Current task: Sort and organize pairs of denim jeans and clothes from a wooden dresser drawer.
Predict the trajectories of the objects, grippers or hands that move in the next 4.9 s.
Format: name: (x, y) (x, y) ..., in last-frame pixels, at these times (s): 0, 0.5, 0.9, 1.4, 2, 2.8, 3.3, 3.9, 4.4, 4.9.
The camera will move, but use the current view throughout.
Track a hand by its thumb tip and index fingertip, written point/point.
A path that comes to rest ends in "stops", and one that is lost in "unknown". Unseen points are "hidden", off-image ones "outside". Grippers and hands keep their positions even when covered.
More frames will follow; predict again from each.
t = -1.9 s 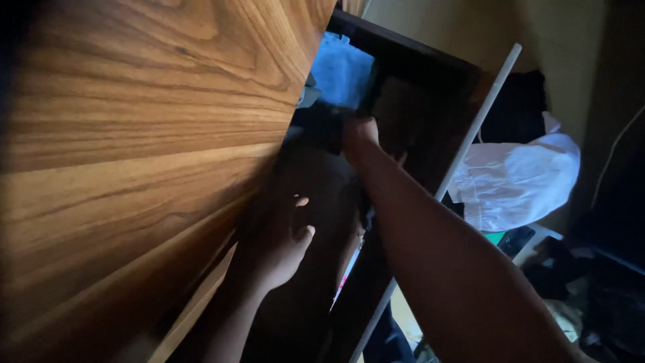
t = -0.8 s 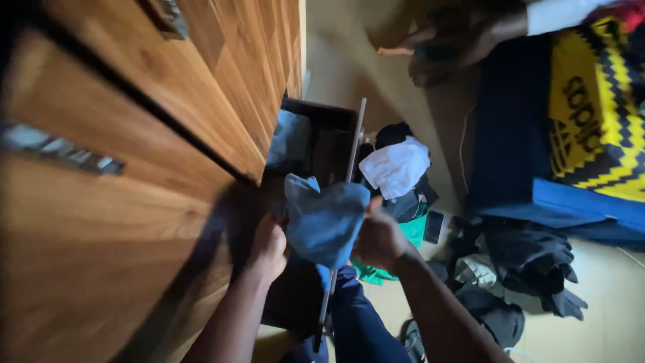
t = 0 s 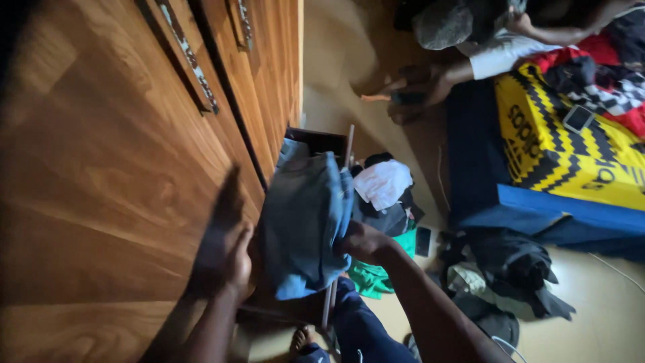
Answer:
blue denim jeans: (307, 224) (336, 250) (376, 220) (404, 231) (413, 219) (415, 205) (391, 237) (437, 176) (433, 116) (385, 166)
left hand: (249, 229)/(258, 222) (323, 247)/(333, 238) (353, 227)/(335, 206) (406, 218)/(405, 224) (420, 216)/(408, 224) (395, 201)/(393, 211) (430, 229)/(431, 220) (376, 186)/(373, 179) (349, 195)/(335, 185) (338, 197)/(325, 190)
right hand: (338, 252)/(324, 237) (367, 242)/(359, 239) (421, 225)/(413, 215) (465, 219)/(451, 223) (495, 198)/(484, 194) (484, 186)/(482, 194) (431, 199)/(413, 209) (511, 105)/(491, 106) (535, 50)/(538, 35) (452, 151)/(443, 150)

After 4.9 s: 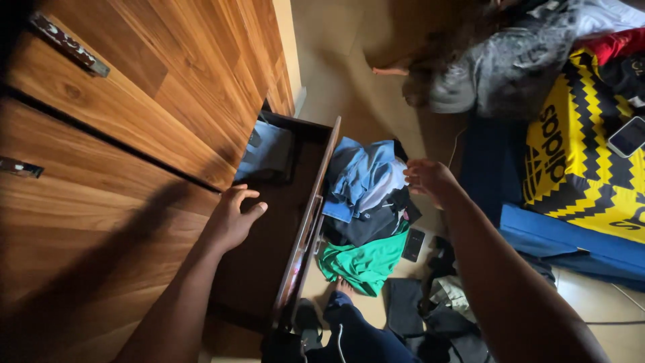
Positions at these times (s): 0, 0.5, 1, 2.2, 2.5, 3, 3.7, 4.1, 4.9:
pale grey-blue jeans: (267, 151) (267, 151) (267, 151) (267, 151) (267, 151) (267, 151) (277, 157) (273, 142) (219, 211)
left hand: (263, 206)/(255, 195) (266, 206)/(256, 195) (239, 214)/(231, 203) (231, 195)/(226, 186) (253, 191)/(246, 183) (277, 195)/(272, 191) (269, 204)/(267, 195) (265, 210)/(260, 202) (214, 170)/(238, 172)
right hand: (413, 168)/(407, 165) (395, 169)/(391, 171) (372, 178)/(366, 177) (318, 167)/(321, 170) (329, 169)/(331, 167) (308, 183)/(309, 181) (280, 187)/(282, 189) (279, 164)/(277, 169) (241, 229)/(251, 223)

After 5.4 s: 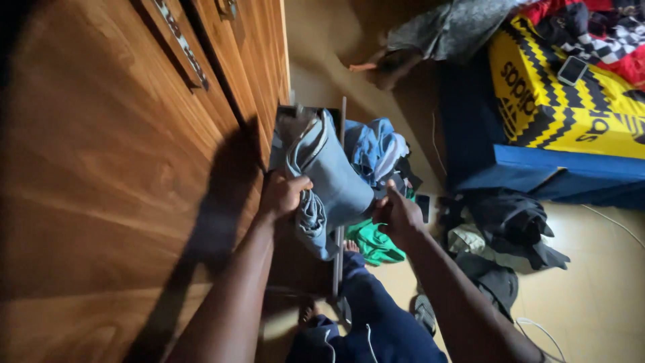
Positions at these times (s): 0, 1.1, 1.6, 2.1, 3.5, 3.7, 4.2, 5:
pale grey-blue jeans: (328, 187) (420, 195) (425, 192) (403, 178) (400, 195) (399, 202) (442, 212) (480, 239)
left hand: (305, 184)/(307, 188) (471, 207)/(443, 148) (438, 172)/(420, 187) (458, 139)/(436, 151) (450, 168)/(446, 185) (461, 212)/(459, 210) (431, 185)/(435, 180) (442, 185)/(439, 180)
right hand: (389, 185)/(377, 207) (460, 176)/(452, 177) (472, 160)/(464, 169) (462, 194)/(447, 149) (467, 160)/(460, 167) (456, 175)/(455, 176) (543, 190)/(536, 167) (606, 221)/(614, 205)

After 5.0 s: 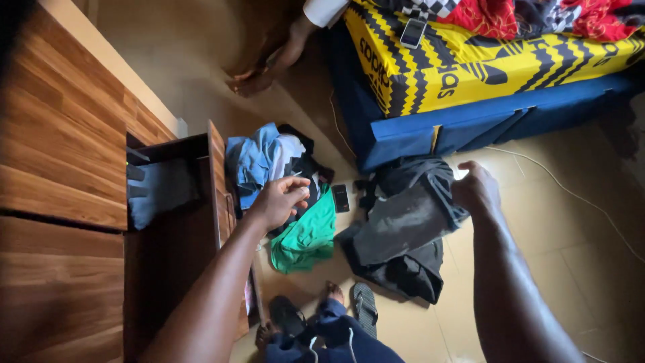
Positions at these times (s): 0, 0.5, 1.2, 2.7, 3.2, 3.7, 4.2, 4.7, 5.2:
pale grey-blue jeans: (408, 217) (389, 214) stops
light-wash jeans with white pocket linings: (161, 189) (161, 189) (161, 189) (161, 189) (161, 189) (161, 189) (184, 174) (141, 134) outside
left hand: (306, 190)/(309, 184) (290, 198)/(292, 191) (208, 228)/(198, 211) (196, 215)/(193, 210) (207, 207)/(202, 203) (191, 207)/(186, 203) (196, 211)/(195, 208) (195, 214)/(185, 205) (150, 207)/(168, 202)
right hand: (458, 183)/(463, 167) (404, 170)/(409, 157) (273, 185)/(288, 181) (242, 168)/(246, 165) (232, 177)/(234, 175) (230, 198)/(230, 196) (226, 211)/(225, 209) (211, 177)/(216, 180) (184, 184)/(176, 183)

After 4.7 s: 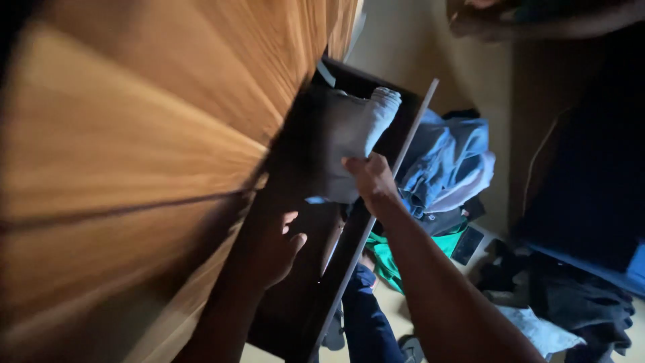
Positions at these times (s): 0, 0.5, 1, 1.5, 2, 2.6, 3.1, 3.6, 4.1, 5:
light-wash jeans with white pocket linings: (348, 141) (310, 291) (279, 343) outside outside outside outside outside outside outside
left hand: (305, 237)/(297, 205) (257, 243)/(284, 219) (265, 305)/(280, 290) (249, 347)/(272, 326) outside outside outside outside outside outside
right hand: (349, 159)/(350, 163) (352, 285)/(334, 261) (409, 318)/(391, 301) outside outside outside outside outside outside outside

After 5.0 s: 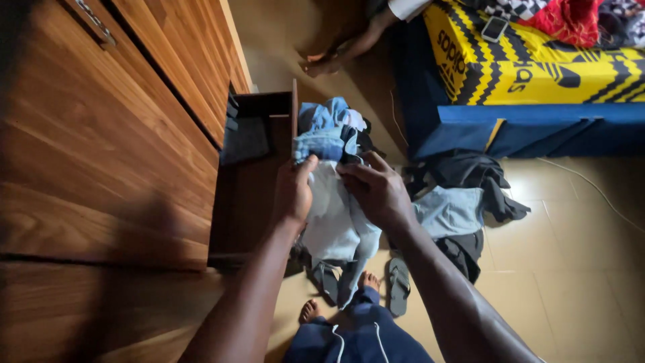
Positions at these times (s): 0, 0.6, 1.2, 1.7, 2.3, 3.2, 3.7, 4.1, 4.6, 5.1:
light-wash jeans with white pocket linings: (335, 207) (338, 202) (345, 189) (369, 182) (469, 175) (434, 214) stops
left hand: (312, 160)/(320, 165) (327, 169)/(326, 156) (344, 177)/(342, 159) (369, 192)/(380, 178) (359, 174)/(364, 163) (320, 185)/(320, 176) (285, 184)/(286, 175) (246, 199)/(248, 191) (230, 193)/(232, 187) (245, 174)/(246, 169)
right hand: (347, 184)/(343, 173) (369, 186)/(357, 163) (374, 162)/(379, 141) (412, 168)/(411, 145) (542, 135)/(542, 137) (443, 150)/(438, 146) (380, 161)/(375, 157) (323, 165)/(325, 164) (306, 162)/(309, 159) (291, 149)/(293, 148)

